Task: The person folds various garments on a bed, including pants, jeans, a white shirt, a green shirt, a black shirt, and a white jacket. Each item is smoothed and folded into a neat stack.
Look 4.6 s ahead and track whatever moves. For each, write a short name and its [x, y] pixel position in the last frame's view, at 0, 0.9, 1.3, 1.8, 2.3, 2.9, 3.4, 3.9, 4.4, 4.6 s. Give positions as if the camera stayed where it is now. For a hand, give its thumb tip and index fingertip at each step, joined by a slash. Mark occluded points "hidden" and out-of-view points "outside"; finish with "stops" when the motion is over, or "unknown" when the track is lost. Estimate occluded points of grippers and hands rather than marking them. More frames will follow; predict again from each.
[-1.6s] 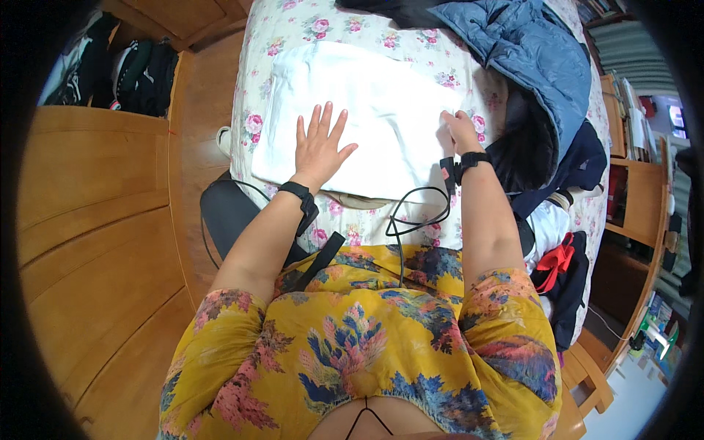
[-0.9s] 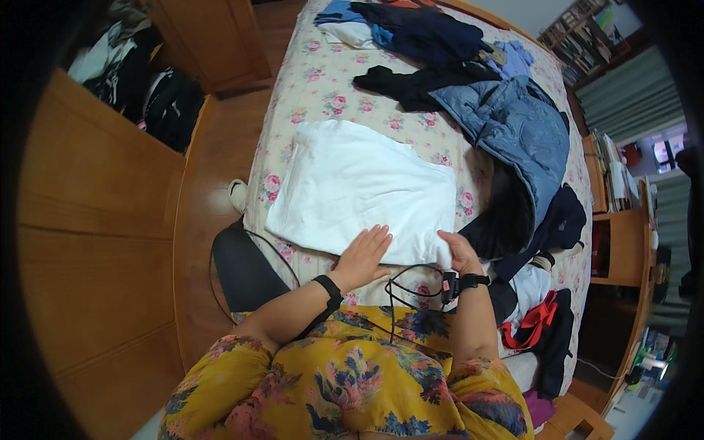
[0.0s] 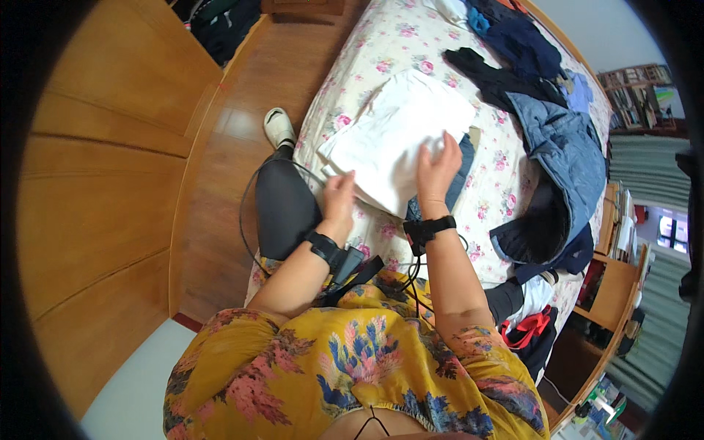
white garment: [396, 141] [427, 155] [430, 155] [421, 158] [421, 163] [416, 157] [422, 132] [430, 126] [415, 124] [403, 114]
stack of folded jeans and pants: [462, 165] [462, 165] [462, 165] [462, 165] [462, 165] [462, 165] [462, 165] [429, 171] [432, 168] [425, 160]
left hand: [353, 173]/[354, 177] [377, 181]/[374, 172] [385, 166]/[382, 160] [373, 187]/[351, 170] [378, 173]/[384, 145] [400, 177]/[407, 147] [427, 156]/[426, 145] [425, 124]/[424, 126] [410, 110]/[409, 113] [398, 101]/[400, 103]
right hand: [417, 148]/[433, 136] [459, 184]/[461, 180] [453, 192]/[459, 180] [461, 162]/[462, 159] [463, 169]/[459, 166] [470, 149]/[464, 148] [419, 200]/[421, 174] [432, 183]/[446, 182] [434, 177]/[441, 162] [428, 173]/[444, 155]

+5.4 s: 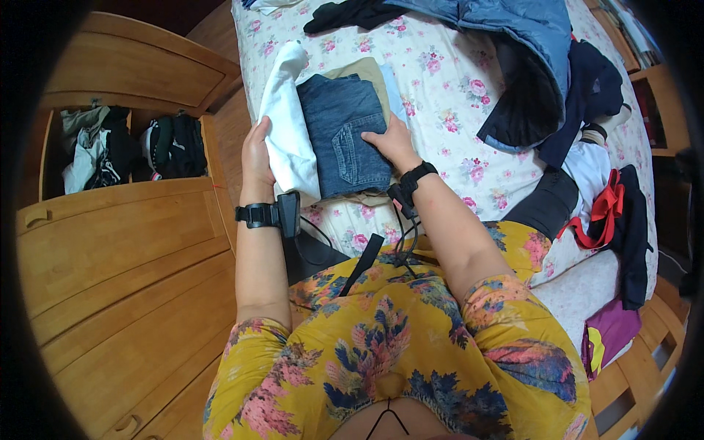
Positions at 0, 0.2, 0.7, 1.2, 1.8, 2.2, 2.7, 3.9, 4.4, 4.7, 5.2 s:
white garment: [288, 123] [290, 122] [284, 126] [291, 124] [282, 129] [358, 108] [363, 111] [305, 133] [311, 138] [306, 139] [314, 130]
stack of folded jeans and pants: [345, 132] [347, 131] [327, 130] [345, 133] [420, 82] [456, 97] [460, 95] [420, 70] [414, 82] stops
light green shirt: hidden hidden [385, 113] [385, 113] [385, 113] [385, 113] [385, 113] [385, 113] [385, 113] [385, 113] [328, 194]
left hand: [268, 117]/[280, 112] [269, 118]/[281, 112] [271, 125]/[281, 119] [275, 122]/[287, 117] [259, 94]/[270, 100] [384, 121]/[367, 112] [338, 134]/[335, 134] [394, 88]/[379, 78] [301, 182]/[289, 191] [298, 180]/[299, 179] [313, 184]/[301, 174]
right hand: [361, 135]/[382, 117] [370, 134]/[409, 115] [333, 153]/[354, 116] [360, 141]/[367, 113] [469, 98]/[463, 72] [498, 116]/[501, 104] [489, 113]/[498, 99] [470, 85]/[472, 59] [367, 155]/[377, 142] [364, 161]/[355, 146] [356, 149]/[352, 152]

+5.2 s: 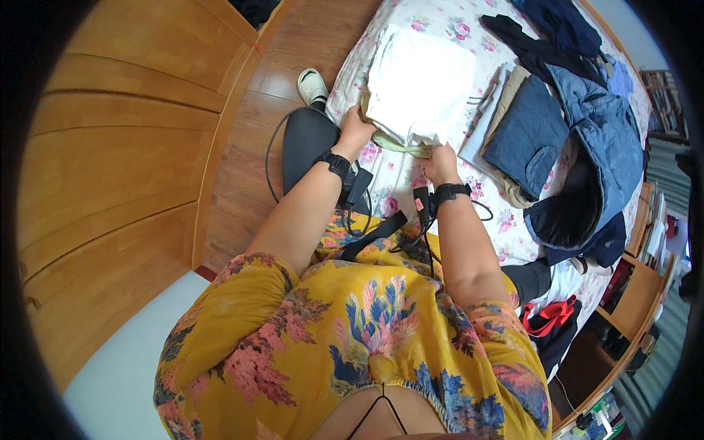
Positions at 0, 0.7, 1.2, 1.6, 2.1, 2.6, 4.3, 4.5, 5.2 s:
white garment: [421, 86] [417, 92] [463, 97] stops
light green shirt: [394, 144] [323, 143] [457, 184] [488, 122] [466, 39] [421, 93] [420, 80] stops
black printed T-shirt: [537, 52] [537, 52] [537, 52] [537, 52] [537, 52] [537, 52] [541, 47] [573, 39] [481, 218]
left hand: [378, 123]/[371, 105] [310, 103]/[318, 84] [347, 48]/[386, 37] [416, 12]/[434, 19] outside [390, 115]/[383, 116] [439, 120]/[441, 94] [441, 117]/[443, 91] [450, 161]/[462, 157]
right hand: [439, 130]/[429, 128] [443, 134]/[444, 133] [456, 129]/[385, 127] [527, 79]/[493, 57] [505, 21]/[481, 14] [443, 121]/[442, 124] [509, 38]/[511, 34] [607, 35]/[608, 29] [511, 326]/[518, 315]

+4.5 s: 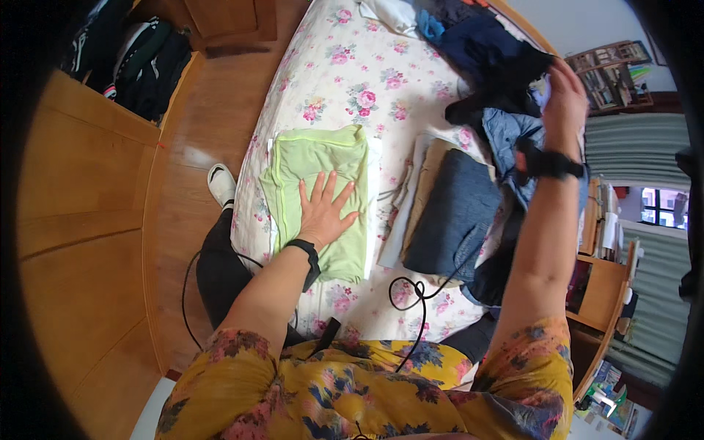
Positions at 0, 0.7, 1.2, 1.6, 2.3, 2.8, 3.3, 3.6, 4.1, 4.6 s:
black printed T-shirt: [506, 86] [404, 337] [394, 307] [396, 285] [411, 286] [446, 418] [442, 427] [436, 390] [449, 374] [430, 380]
left hand: [355, 214]/[352, 183] [366, 294]/[380, 276] [258, 282]/[273, 264] [331, 245]/[328, 231] [393, 242]/[388, 244] [244, 347]/[255, 349] [162, 369]/[169, 360] [142, 276]/[140, 254] [197, 265]/[196, 246] [191, 267]/[197, 255]
right hand: [554, 71]/[555, 62] [467, 388]/[472, 376] [414, 318]/[424, 295] [411, 333]/[412, 328] [440, 300]/[436, 296] [549, 354]/[548, 348] [565, 348]/[569, 334] [568, 336]/[578, 320] [567, 337]/[569, 329] [555, 342]/[555, 334]

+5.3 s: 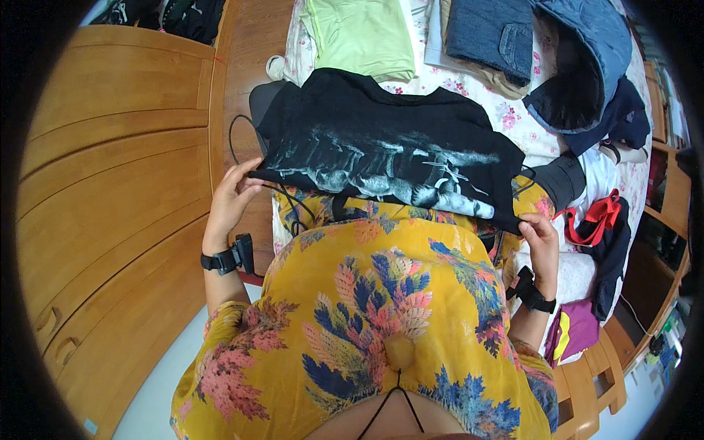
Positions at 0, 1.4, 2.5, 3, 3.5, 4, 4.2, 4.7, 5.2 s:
black printed T-shirt: [385, 148] outside [421, 19] [438, 19] [424, 2] [409, 4] stops
left hand: [256, 182]/[259, 163] [97, 33]/[98, 27] [276, 74]/[277, 71] [425, 11]/[424, 5] [493, 12]/outside [482, 5]/outside outside outside outside

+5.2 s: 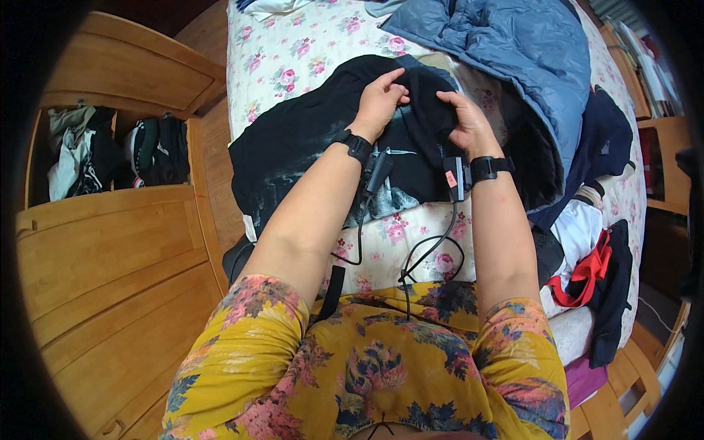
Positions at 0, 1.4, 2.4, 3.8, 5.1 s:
black printed T-shirt: [324, 143] [317, 153] [336, 159] [311, 166] [309, 165]
left hand: [405, 87]/[402, 70] [360, 152]/[343, 99] [346, 164]/[329, 136] [249, 176]/[249, 176] [277, 175]/[291, 179]
right hand: [435, 92]/[431, 92] [394, 113]/[390, 92] [442, 168]/[450, 164] [306, 156]/[305, 156] [269, 165]/[285, 168]

